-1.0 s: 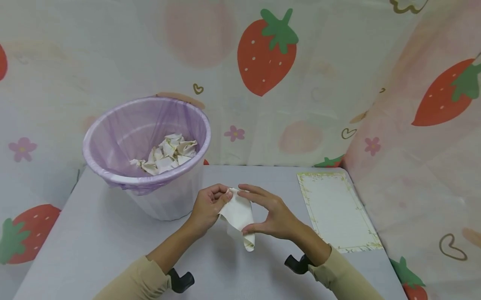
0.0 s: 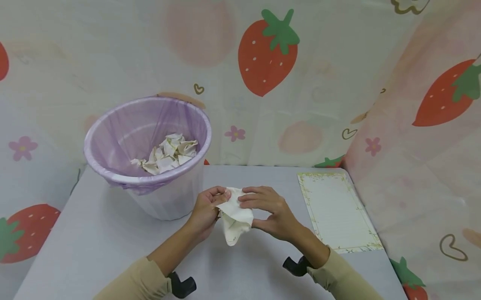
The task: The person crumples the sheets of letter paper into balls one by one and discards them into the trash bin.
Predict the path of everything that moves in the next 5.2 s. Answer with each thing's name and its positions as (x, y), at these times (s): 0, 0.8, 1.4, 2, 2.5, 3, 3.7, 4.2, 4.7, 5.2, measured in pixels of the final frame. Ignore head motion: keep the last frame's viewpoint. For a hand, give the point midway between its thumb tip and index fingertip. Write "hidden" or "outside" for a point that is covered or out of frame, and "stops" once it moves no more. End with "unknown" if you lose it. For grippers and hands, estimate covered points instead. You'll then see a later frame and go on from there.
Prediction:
white letter paper with gold floral border: (235, 215) (238, 206) (239, 211) (238, 218) (239, 226) (236, 226) (233, 212) (237, 209) (241, 204) (244, 207)
left hand: (229, 190) (233, 191) (234, 198) (236, 200) (239, 211) (238, 210) (231, 195) (232, 197) (235, 200) (235, 205)
right hand: (238, 210) (246, 196) (242, 199) (242, 205) (244, 213) (244, 212) (234, 205) (236, 204) (238, 198) (240, 204)

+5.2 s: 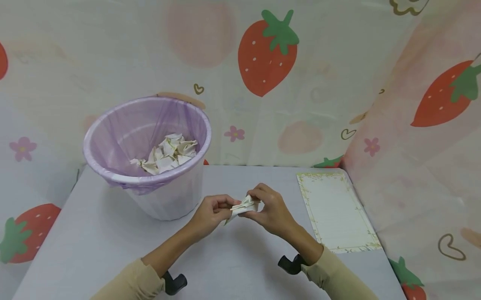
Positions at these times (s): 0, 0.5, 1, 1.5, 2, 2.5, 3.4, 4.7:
white letter paper with gold floral border: (243, 207) (247, 208) (244, 208) (247, 217) (240, 217) (241, 216) (243, 212) (243, 212)
left hand: (235, 205) (239, 208) (236, 202) (239, 205) (237, 203) (237, 202) (238, 211) (237, 215)
right hand: (240, 203) (240, 209) (240, 203) (248, 211) (237, 210) (239, 211) (239, 209) (235, 214)

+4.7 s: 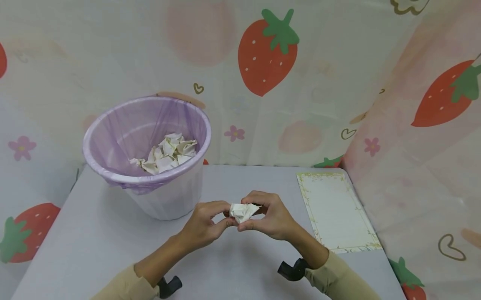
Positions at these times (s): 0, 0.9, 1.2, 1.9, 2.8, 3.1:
white letter paper with gold floral border: (243, 212) (257, 185) (259, 174) (241, 134) (180, 111) (157, 110)
left hand: (237, 215) (202, 188) (179, 188) (166, 186) stops
right hand: (235, 214) (249, 187) (250, 176) (235, 140) (181, 116) (162, 115)

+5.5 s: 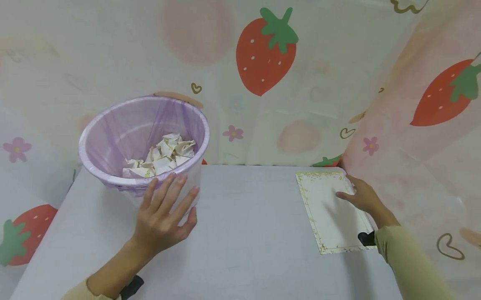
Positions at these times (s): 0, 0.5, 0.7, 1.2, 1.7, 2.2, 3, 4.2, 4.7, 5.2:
white letter paper with gold floral border: (334, 211) (334, 211) (334, 211) (331, 210) (326, 209) (313, 210) (287, 208) (262, 211) (260, 210) (258, 212)
left hand: (196, 194) (230, 203) (228, 202) (230, 199) (236, 191) (231, 187) (241, 191) (230, 187) (227, 187) (228, 193)
right hand: (331, 182) (338, 199) (339, 202) (340, 202) (337, 203) (329, 204) (308, 200) (285, 202) stops

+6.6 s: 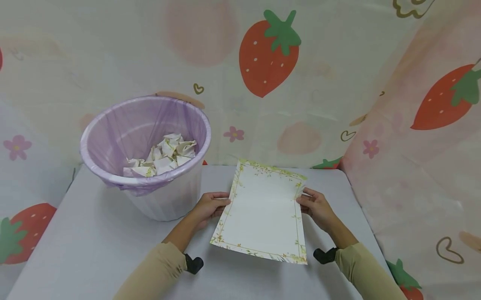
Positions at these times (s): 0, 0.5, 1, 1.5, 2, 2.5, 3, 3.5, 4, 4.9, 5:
white letter paper with gold floral border: (263, 211) (262, 213) (259, 223) (257, 228) (254, 228) (253, 234) (253, 235) (252, 235) (252, 231) (250, 213) (250, 212)
left hand: (229, 195) (228, 193) (228, 195) (229, 195) (231, 196) (235, 198) (239, 200) (240, 202) (242, 200) (246, 199) (247, 200)
right hand: (289, 190) (287, 193) (286, 194) (285, 200) (278, 202) (267, 211) (259, 213) (259, 213) (259, 207) (260, 193) (260, 192)

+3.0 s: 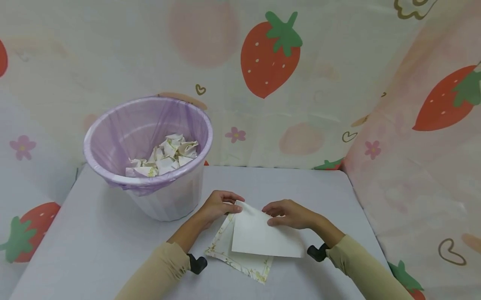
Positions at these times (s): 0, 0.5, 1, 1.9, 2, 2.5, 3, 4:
white letter paper with gold floral border: (254, 236) (253, 235) (253, 231) (252, 214) (251, 212) (246, 211) (246, 206) (249, 200)
right hand: (260, 213) (260, 213) (261, 208) (261, 194) (261, 193) (259, 194) (260, 189) (263, 184)

